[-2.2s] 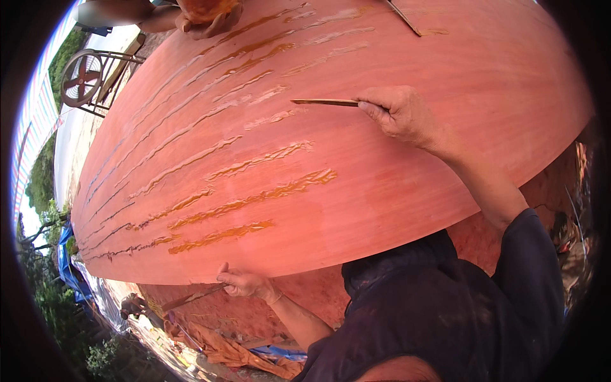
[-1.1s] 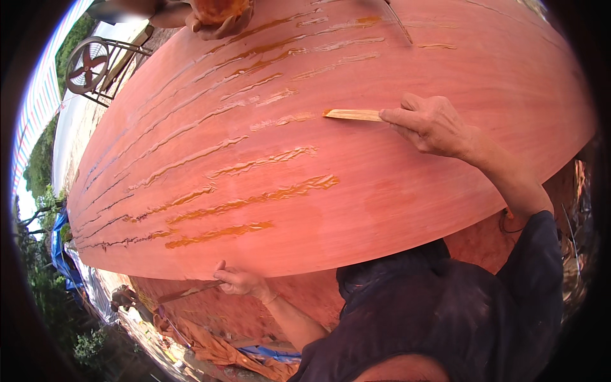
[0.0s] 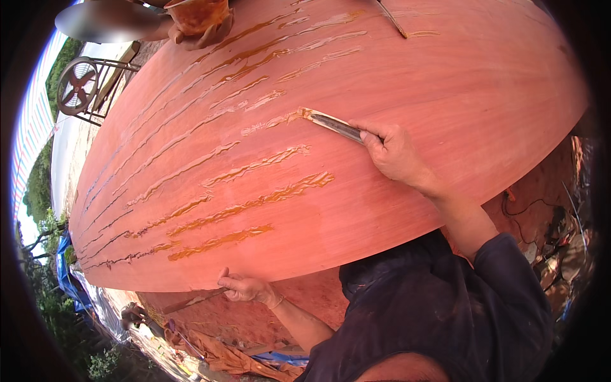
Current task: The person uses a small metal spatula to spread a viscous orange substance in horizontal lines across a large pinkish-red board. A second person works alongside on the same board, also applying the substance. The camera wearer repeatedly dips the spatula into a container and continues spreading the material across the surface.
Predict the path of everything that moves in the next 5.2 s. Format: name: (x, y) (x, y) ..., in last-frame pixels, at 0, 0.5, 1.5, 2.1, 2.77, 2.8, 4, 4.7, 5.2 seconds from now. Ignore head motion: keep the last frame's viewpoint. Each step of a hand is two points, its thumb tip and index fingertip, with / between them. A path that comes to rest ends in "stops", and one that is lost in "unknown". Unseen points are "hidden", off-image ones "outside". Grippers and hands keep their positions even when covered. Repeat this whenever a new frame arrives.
narrow bamboo spatula: (338, 126) (349, 117) (340, 119) (300, 129) (294, 128) (293, 128) (414, 143) (402, 142) (398, 139)
dark metal putty knife: (196, 300) (195, 299) (205, 305) (206, 307) (207, 307) (207, 307) (184, 293) stops
right hand: (365, 135)/(353, 122) (378, 121)/(365, 116) (369, 118)/(362, 118) (328, 124)/(321, 126) (323, 127)/(320, 122) (321, 127)/(318, 122) (442, 158)/(428, 152) (429, 160)/(416, 156) (421, 166)/(418, 153)

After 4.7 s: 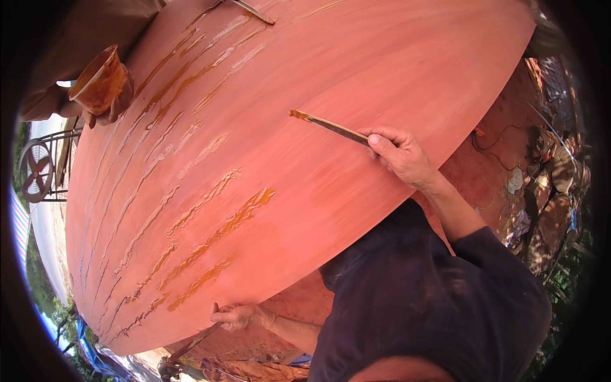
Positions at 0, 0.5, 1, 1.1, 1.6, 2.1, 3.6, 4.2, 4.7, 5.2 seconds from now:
narrow bamboo spatula: (336, 128) (330, 126) (309, 150) (319, 138) (326, 126) (329, 129) (226, 86) (211, 86) (196, 100) (180, 114)
dark metal putty knife: (195, 342) (193, 341) (193, 338) (193, 337) (190, 335) hidden (211, 339) (217, 342) (220, 344) (222, 344)
left hand: (208, 317)/(213, 302) (208, 316)/(213, 301) (207, 315)/(213, 300) (207, 315)/(213, 300) (204, 312)/(210, 299) (202, 300)/(205, 284) (219, 314)/(225, 301) (222, 316)/(227, 301) stops
right hand: (370, 138)/(356, 137) (364, 146)/(357, 133) (343, 171)/(332, 155) (351, 167)/(341, 150) (362, 154)/(348, 134) (353, 156)/(349, 141) (252, 73)/(241, 78) (230, 69)/(225, 72) (214, 80)/(211, 85) (194, 95)/(193, 100)

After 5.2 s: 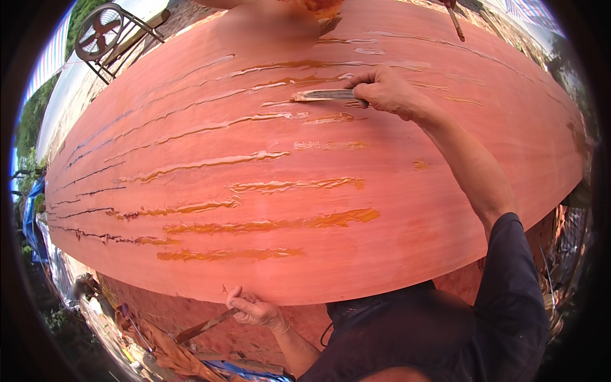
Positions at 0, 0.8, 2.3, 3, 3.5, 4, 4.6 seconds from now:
narrow bamboo spatula: (329, 95) (302, 93) (470, 191) (466, 191) (471, 188) (459, 189) (471, 192)
dark metal putty knife: (206, 326) (203, 327) (185, 295) (182, 291) stops
left hand: (227, 299)/(239, 288) (226, 301)/(236, 288) (201, 281)/(209, 271) (203, 280)/(213, 271) stops
right hand: (359, 92)/(345, 93) (337, 91)/(321, 90) (476, 213)/(474, 206) (463, 220)/(469, 209) (477, 208)/(474, 200) (463, 219)/(465, 208) (469, 217)/(472, 209)

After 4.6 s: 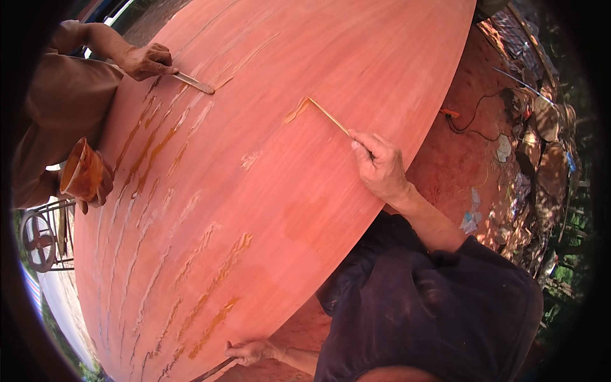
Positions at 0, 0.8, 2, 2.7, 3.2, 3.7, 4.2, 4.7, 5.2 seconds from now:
narrow bamboo spatula: (333, 119) (332, 120) (315, 137) (326, 137) (300, 156) (285, 179) (295, 161) (301, 141) (297, 146)
left hand: (222, 352)/(225, 340) (223, 352)/(225, 340) (224, 353)/(226, 340) (226, 353)/(228, 340) (228, 354)/(229, 342) (226, 354)/(229, 342) (201, 287)/(205, 272) (226, 355)/(229, 341) (227, 354)/(230, 340)
right hand: (354, 142)/(352, 132) (355, 132)/(346, 126) (340, 162)/(336, 150) (350, 156)/(345, 146) (325, 173)/(320, 160) (313, 199)/(306, 188) (318, 182)/(313, 173) (331, 157)/(324, 146) (327, 168)/(320, 156)

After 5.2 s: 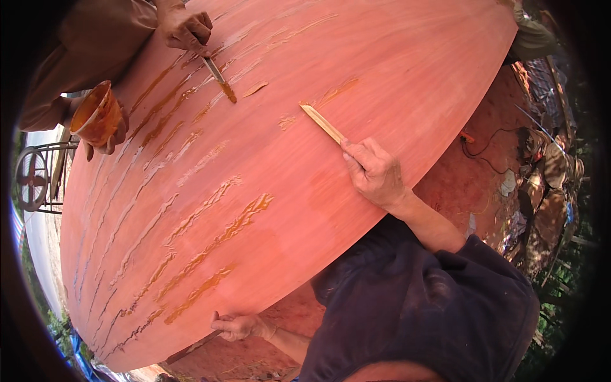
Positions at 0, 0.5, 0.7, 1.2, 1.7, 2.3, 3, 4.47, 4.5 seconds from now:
narrow bamboo spatula: (327, 128) (325, 138) (338, 126) (356, 116) (355, 113) (350, 117) (331, 126) (333, 130) (338, 125)
right hand: (351, 155)/(347, 142) (350, 161)/(345, 150) (357, 150)/(355, 139) (374, 141)/(372, 132) (371, 136)/(368, 127) (365, 144)/(365, 132) (353, 145)/(349, 135) (359, 138)/(349, 130) (364, 136)/(354, 127)

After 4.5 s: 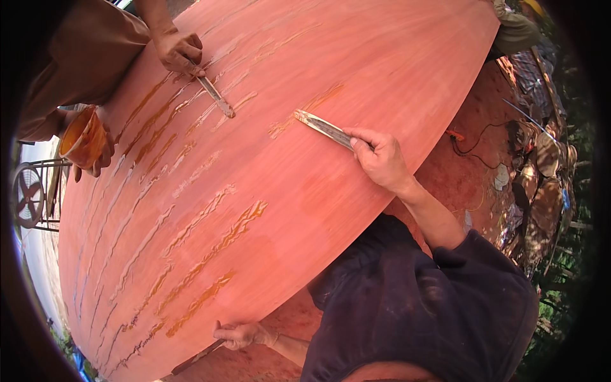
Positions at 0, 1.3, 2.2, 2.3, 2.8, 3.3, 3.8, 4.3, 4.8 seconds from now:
narrow bamboo spatula: (328, 130) (377, 96) (365, 111) (369, 111) (374, 123) (292, 171) (220, 185) (208, 182) (194, 186)
dark metal putty knife: (198, 356) (203, 345) (200, 347) (194, 350) (198, 359) (216, 365) (226, 369) (231, 369) (235, 369)
left hand: (209, 334)/(212, 320) (202, 331)/(206, 320) (203, 334)/(207, 322) (203, 334)/(206, 322) (212, 337)/(217, 324) (220, 339)/(224, 324) (224, 339)/(227, 323) unknown
right hand: (354, 139)/(344, 131) (395, 116)/(391, 105) (384, 134)/(383, 124) (388, 131)/(386, 122) (394, 139)/(391, 130) (335, 174)/(317, 168) (240, 172)/(239, 174) (226, 171)/(223, 171) (209, 171)/(209, 170)

